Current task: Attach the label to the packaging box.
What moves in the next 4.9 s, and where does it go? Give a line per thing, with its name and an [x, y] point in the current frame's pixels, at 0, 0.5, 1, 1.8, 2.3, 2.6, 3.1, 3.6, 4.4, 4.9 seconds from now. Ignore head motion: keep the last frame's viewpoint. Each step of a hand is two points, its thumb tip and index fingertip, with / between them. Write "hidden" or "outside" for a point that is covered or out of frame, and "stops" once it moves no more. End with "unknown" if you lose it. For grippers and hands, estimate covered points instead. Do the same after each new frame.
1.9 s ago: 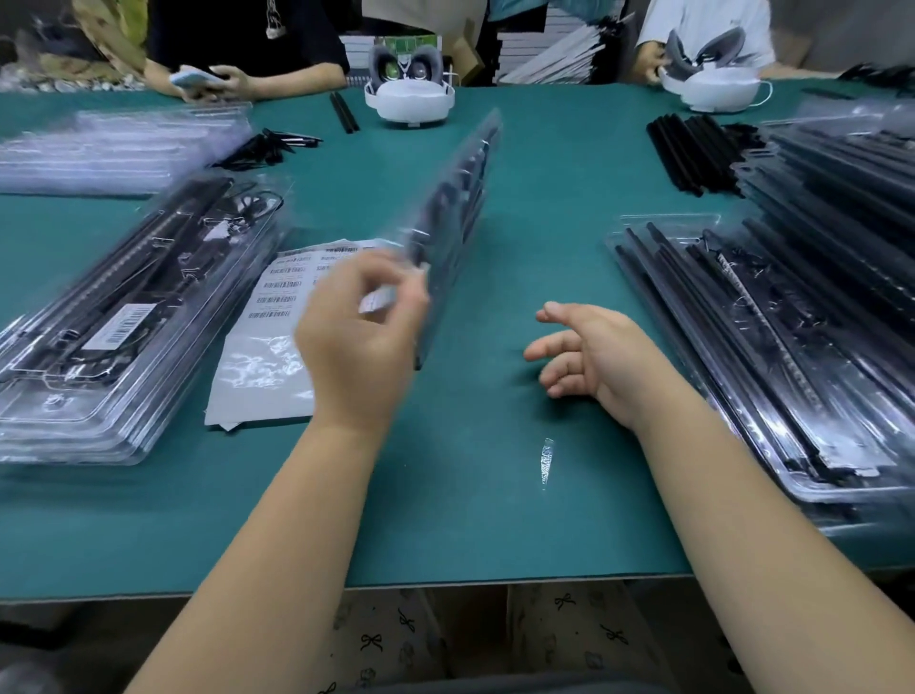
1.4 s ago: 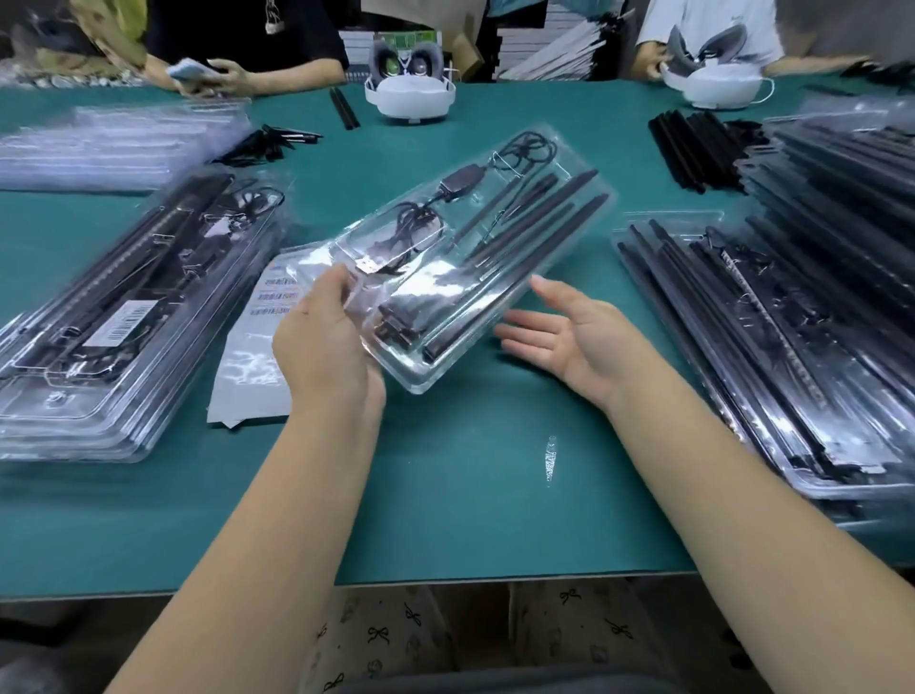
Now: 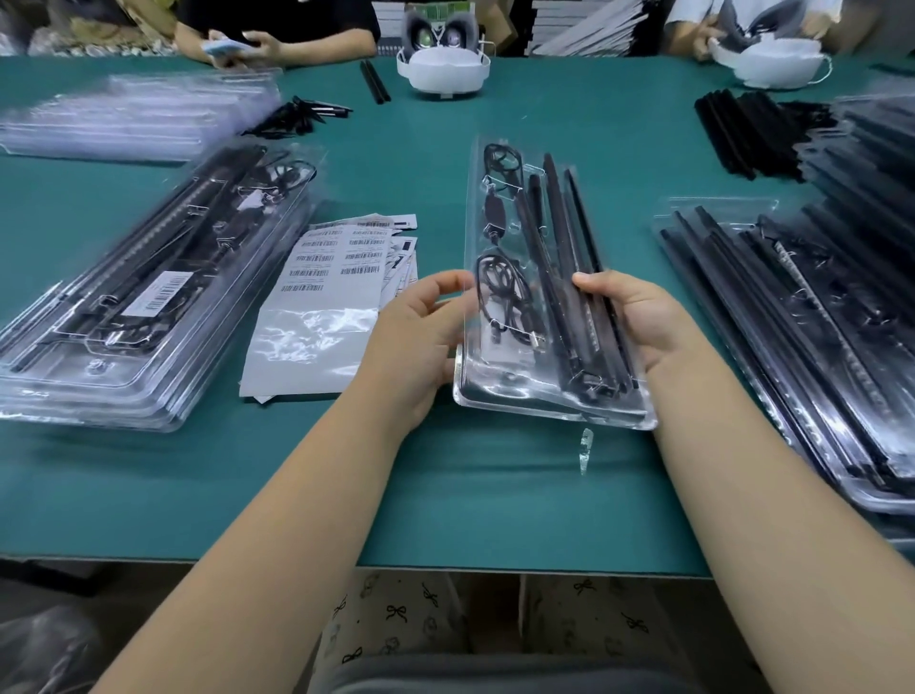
clear blister pack with black rods and cable: [546, 283] [543, 282] [536, 296] [534, 301] [540, 298] [542, 302] [546, 281] [538, 291] [545, 274] [537, 280]
left hand: [482, 295]/[488, 288] [482, 305]/[497, 319] [464, 335]/[448, 352] [453, 314]/[450, 335] [461, 301]/[447, 346] [496, 311]/[450, 359] [487, 276]/[476, 315] [470, 290]/[455, 337] [468, 300]/[479, 305] [460, 281]/[468, 318]
right hand: [569, 280]/[551, 278] [569, 285]/[562, 273] [552, 297]/[554, 281] [549, 299]/[556, 287] [556, 295]/[559, 293] [552, 297]/[558, 294] [566, 285]/[571, 280] [548, 290]/[558, 281] [571, 278]/[572, 272] [557, 278]/[561, 278]

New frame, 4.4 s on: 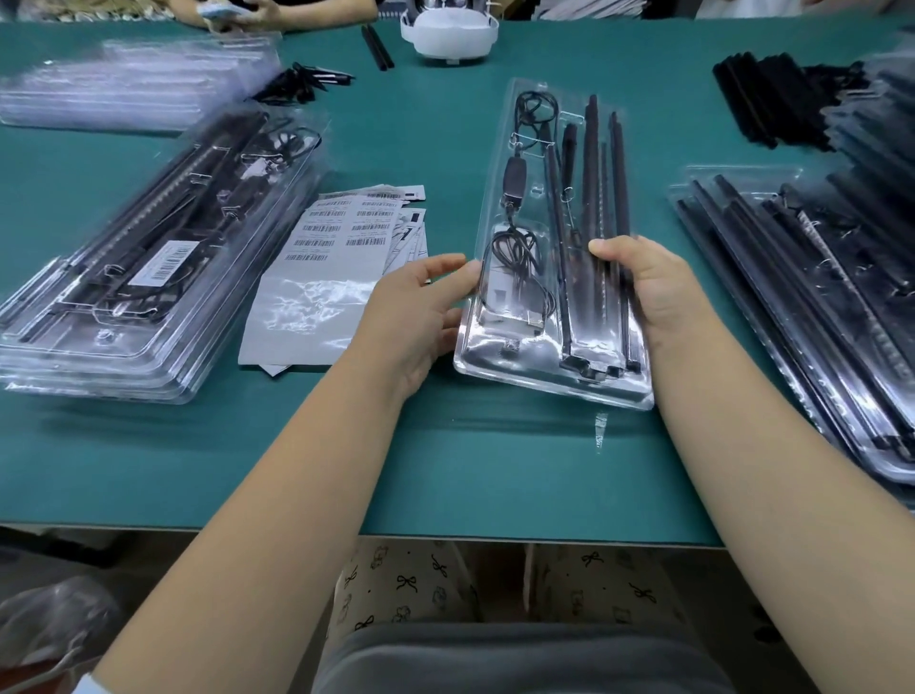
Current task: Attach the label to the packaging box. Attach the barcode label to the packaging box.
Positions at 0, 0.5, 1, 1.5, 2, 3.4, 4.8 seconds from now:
clear blister pack with black rods and cable: [560, 243] [552, 250] [536, 230] [543, 245] [546, 247] [544, 248] [552, 305]
left hand: [481, 270]/[492, 275] [472, 250]/[480, 290] [455, 276]/[476, 273] [456, 289]/[471, 300] [520, 274]/[518, 304] [494, 270]/[501, 278] [500, 247]/[494, 245]
right hand: [587, 248]/[588, 241] [572, 249]/[576, 248] [635, 294]/[596, 288] [495, 308]/[494, 334] [506, 306]/[514, 315] [487, 329]/[480, 340] [558, 275]/[557, 275]

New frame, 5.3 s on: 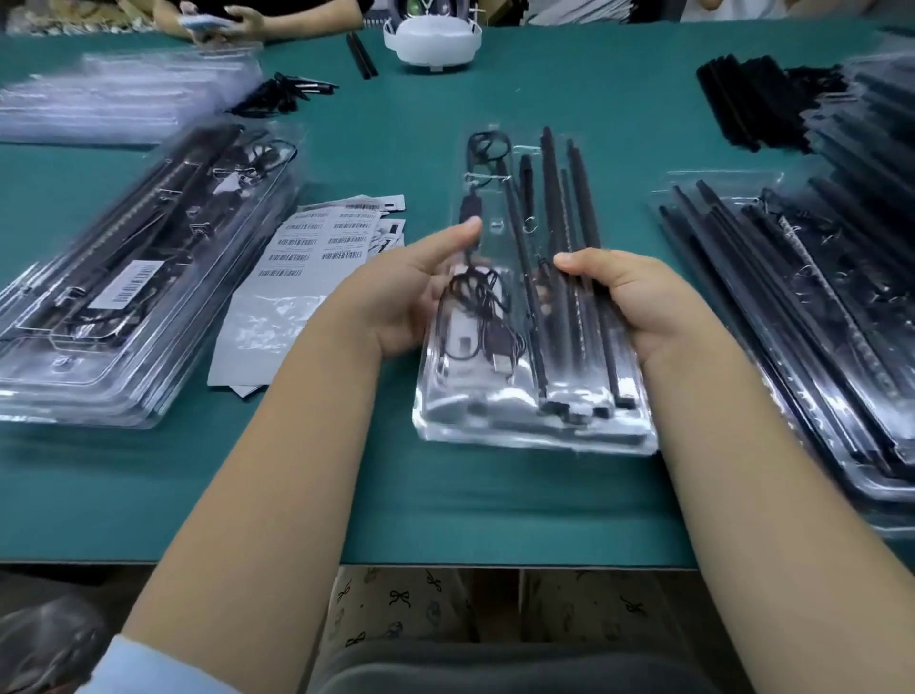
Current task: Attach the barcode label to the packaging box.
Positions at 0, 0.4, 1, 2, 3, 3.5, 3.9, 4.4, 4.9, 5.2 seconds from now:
clear blister pack with black rods and cable: [532, 286] [513, 268] [534, 229] [516, 264] stops
left hand: [491, 236]/[498, 259] [471, 239]/[488, 268] [530, 219]/[542, 207] [594, 329]/[603, 262] [580, 341]/[574, 289] [582, 352]/[576, 289] [587, 355]/[579, 291] [604, 396]/[578, 288] [603, 399]/[598, 297] [609, 382]/[571, 278]
right hand: [548, 265]/[544, 271] [550, 233]/[583, 218] [546, 246]/[551, 202] [592, 325]/[572, 308] [575, 313]/[551, 325] [593, 287]/[581, 300] [588, 280]/[578, 300] [579, 283]/[588, 299] [595, 292]/[595, 307] [585, 305]/[592, 321]

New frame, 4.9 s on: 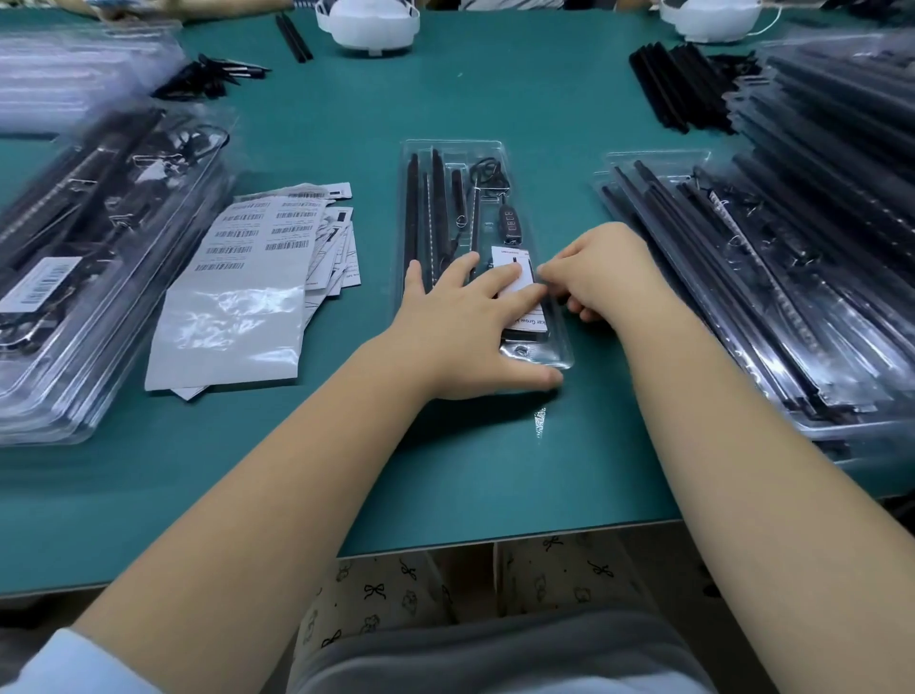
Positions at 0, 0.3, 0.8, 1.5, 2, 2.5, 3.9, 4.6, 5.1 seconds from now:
clear blister pack with black rods and cable: [472, 246] [470, 245] [452, 241] [461, 235] [451, 244] [460, 298] [474, 288] [387, 203] [479, 247]
left hand: [561, 373]/[550, 276] [565, 356]/[524, 259] [540, 338]/[516, 251] [553, 319]/[517, 231] [519, 368]/[511, 263] [527, 355]/[519, 283] [509, 435]/[518, 428] [316, 221]/[323, 238] [431, 319]/[438, 327]
right hand: [547, 271]/[548, 287] [538, 285]/[546, 299] [503, 311]/[529, 354] [514, 303]/[530, 310] [550, 278]/[565, 324] [519, 258]/[516, 269] [539, 250]/[533, 265] [506, 208]/[511, 231] [484, 256]/[486, 266]

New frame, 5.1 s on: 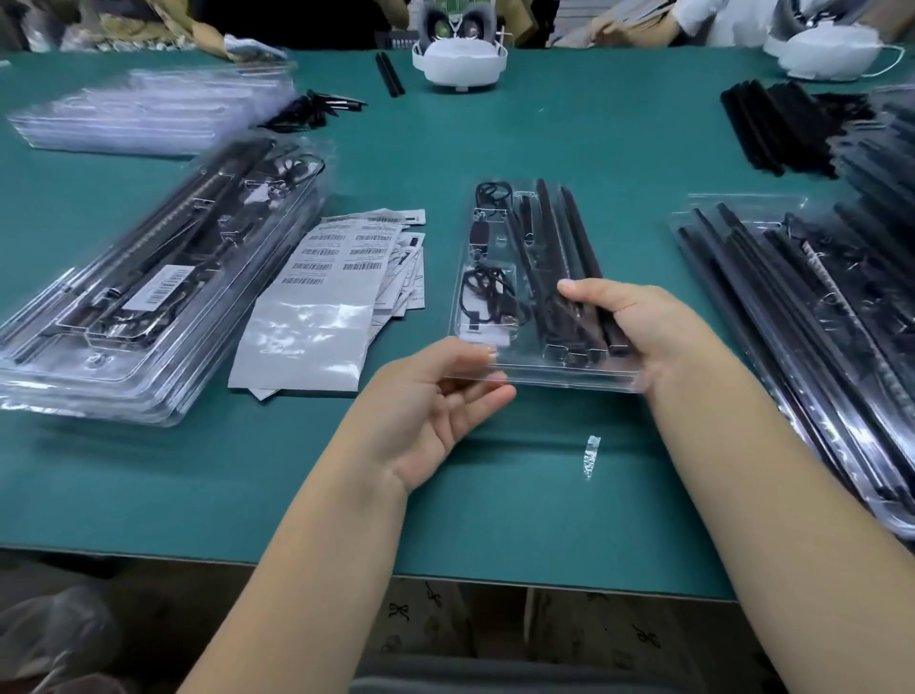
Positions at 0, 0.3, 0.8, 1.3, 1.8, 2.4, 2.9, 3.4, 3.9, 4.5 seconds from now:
clear blister pack with black rods and cable: [543, 283] [544, 287] [541, 291] [544, 282] [533, 284] [540, 289] [547, 294] [546, 312] [524, 356] [522, 351]
left hand: [488, 350]/[494, 359] [496, 342]/[504, 360] [505, 352]/[507, 366] [488, 327]/[496, 348] [491, 342]/[498, 352] [510, 361]/[502, 366] [501, 373]/[462, 330] [481, 398]/[503, 368] [479, 283]/[487, 277] [486, 301]/[483, 297]
right hand: [547, 291]/[548, 301] [551, 294]/[556, 300] [556, 295]/[559, 299] [553, 284]/[552, 297] [551, 286]/[547, 294] [556, 297]/[556, 308] [556, 302]/[605, 268] [554, 292]/[595, 248] [546, 286]/[571, 321] [539, 287]/[553, 319]

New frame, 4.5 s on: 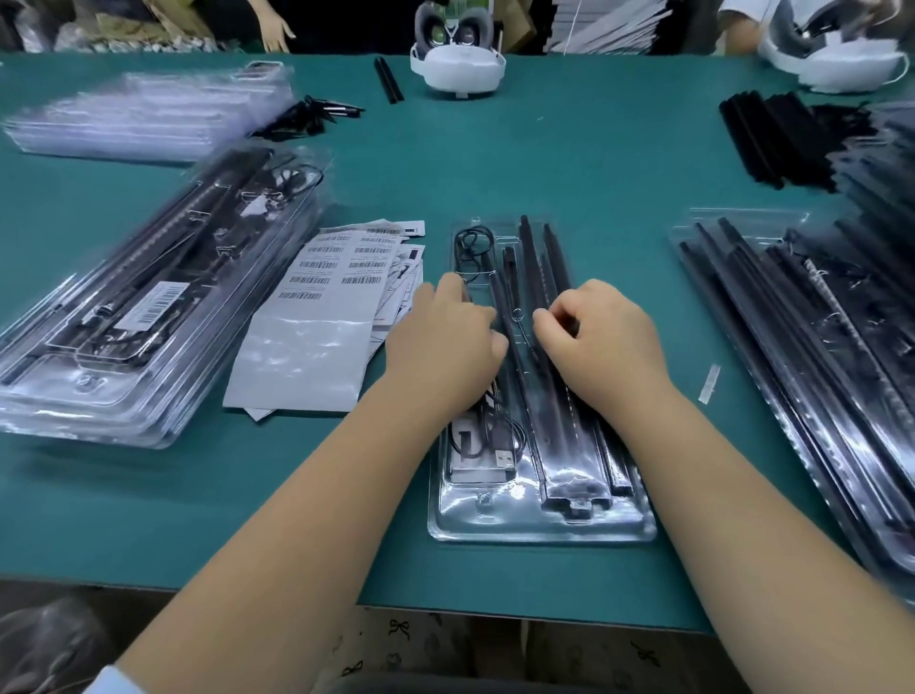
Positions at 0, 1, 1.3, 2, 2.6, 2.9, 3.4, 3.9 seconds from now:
clear blister pack with black rods and cable: [526, 375] [541, 457] stops
barcode sticker sheet: [315, 318] [509, 247] [542, 299] [545, 314] [536, 346] [534, 307] [480, 321] [376, 294]
small barcode label: [360, 279] [535, 240] [586, 263] [590, 309] [578, 297] [583, 292] [591, 273] [588, 263]
left hand: [488, 319]/[484, 313] [524, 288]/[531, 273] [489, 279]/[462, 251] [504, 313]/[534, 317] [513, 317]/[538, 336] [481, 300]/[486, 332] [441, 297]/[424, 259] [329, 305]/[319, 253]
right hand: [542, 305]/[556, 338] [539, 276]/[500, 299] [570, 291]/[556, 271] [557, 313]/[575, 235] [536, 309]/[525, 310] [596, 275]/[584, 286] [604, 270]/[606, 264] [589, 277]/[594, 275]

